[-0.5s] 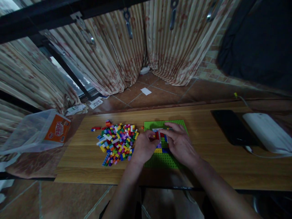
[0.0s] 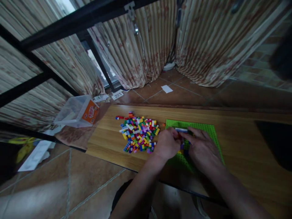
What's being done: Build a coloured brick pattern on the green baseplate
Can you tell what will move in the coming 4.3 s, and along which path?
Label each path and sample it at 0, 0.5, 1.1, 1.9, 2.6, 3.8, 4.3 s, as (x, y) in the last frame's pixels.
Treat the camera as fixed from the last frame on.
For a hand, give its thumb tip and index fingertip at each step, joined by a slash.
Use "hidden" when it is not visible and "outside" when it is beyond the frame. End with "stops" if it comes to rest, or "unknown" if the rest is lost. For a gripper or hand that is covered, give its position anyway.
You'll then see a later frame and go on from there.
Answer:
left hand: (179, 142)/(180, 140) (175, 136)/(178, 138) (150, 124)/(151, 125) (176, 138)/(177, 137) (172, 134)/(173, 132) (137, 126)/(143, 119) (153, 128)/(152, 118)
right hand: (194, 145)/(180, 134) (191, 135)/(186, 129) (208, 128)/(205, 126) (193, 141)/(195, 128) (193, 141)/(196, 131) (194, 136)/(195, 132) (187, 131)/(184, 128)

